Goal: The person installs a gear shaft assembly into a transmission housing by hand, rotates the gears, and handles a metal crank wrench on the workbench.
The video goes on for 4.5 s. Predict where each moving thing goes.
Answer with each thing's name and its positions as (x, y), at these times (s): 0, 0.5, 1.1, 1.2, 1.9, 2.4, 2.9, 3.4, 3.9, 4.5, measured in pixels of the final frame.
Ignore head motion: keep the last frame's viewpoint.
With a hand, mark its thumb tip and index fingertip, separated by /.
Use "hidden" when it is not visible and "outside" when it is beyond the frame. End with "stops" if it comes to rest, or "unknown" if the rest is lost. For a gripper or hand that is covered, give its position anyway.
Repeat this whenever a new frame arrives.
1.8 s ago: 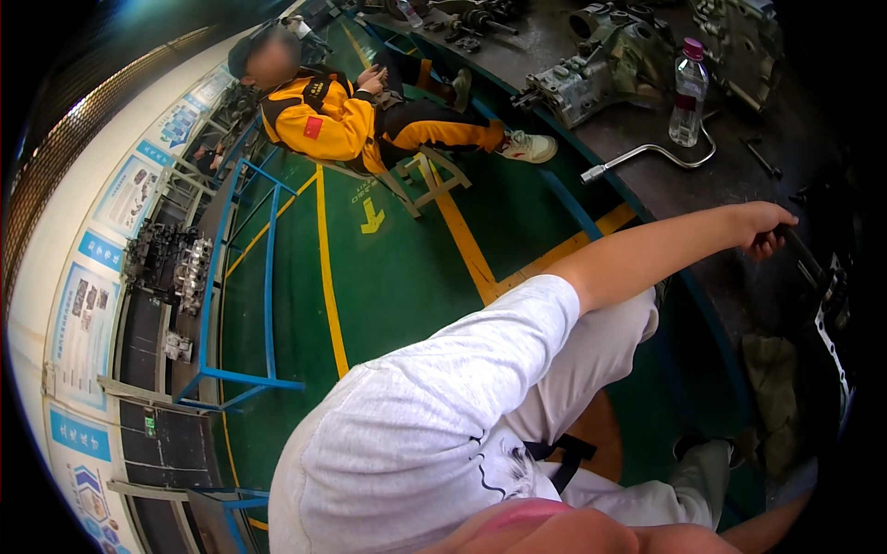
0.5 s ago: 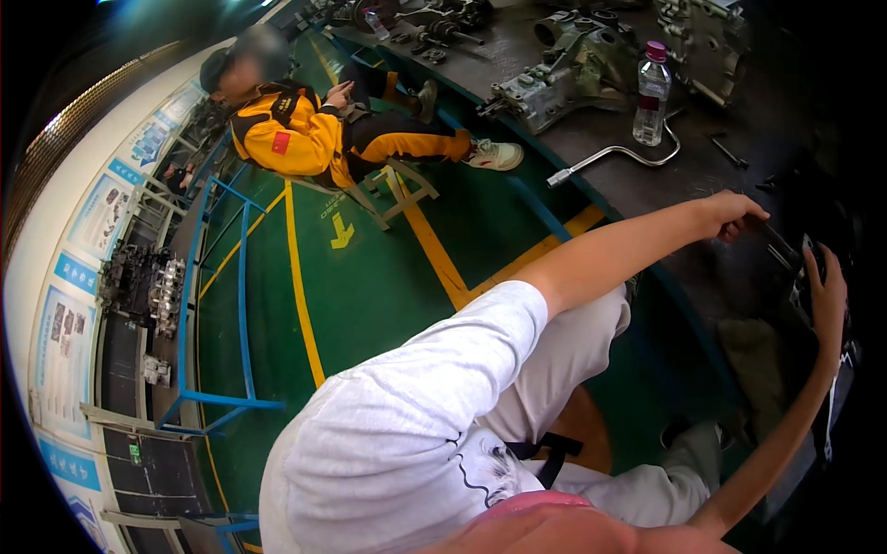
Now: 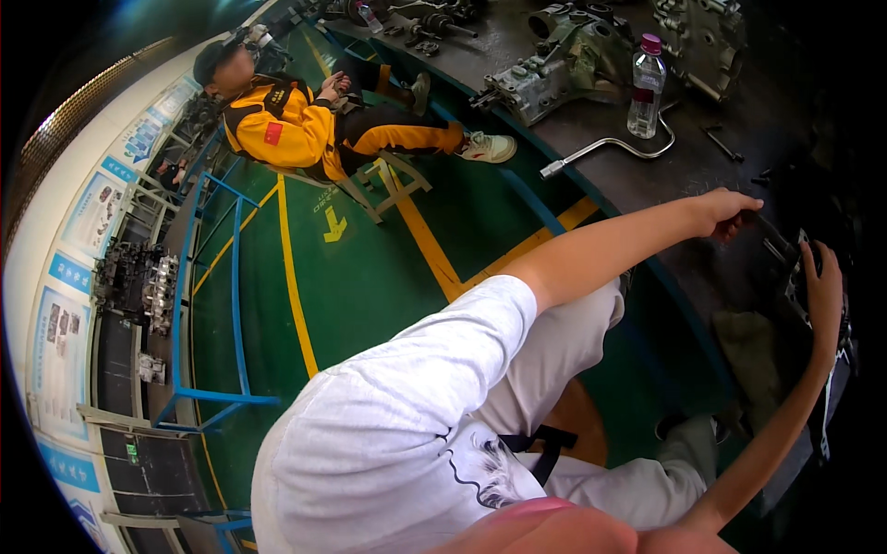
left hand: (758, 199)/(748, 217) (742, 190)/(737, 200) (753, 209)/(750, 199) (755, 214)/(755, 201) (751, 237)/(762, 222) (752, 235)/(746, 224) (760, 241)/(756, 233) (759, 236)/(755, 224) stops
right hand: (811, 245)/(821, 238) (827, 267)/(827, 252) (803, 251)/(817, 235) (803, 249)/(817, 235) (809, 264)/(826, 251) (805, 264)/(822, 248) unknown

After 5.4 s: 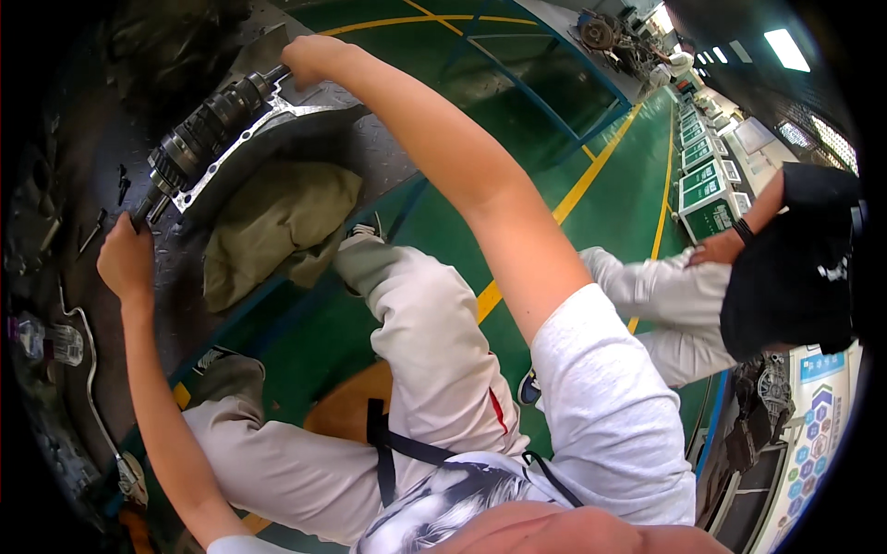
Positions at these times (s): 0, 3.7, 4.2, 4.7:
gear shaft assembly: (208, 132) (185, 146) (203, 129) (226, 107)
left hand: (137, 221)/(128, 224) (137, 198)/(135, 207) (155, 206)/(150, 208) (153, 203)/(151, 206)

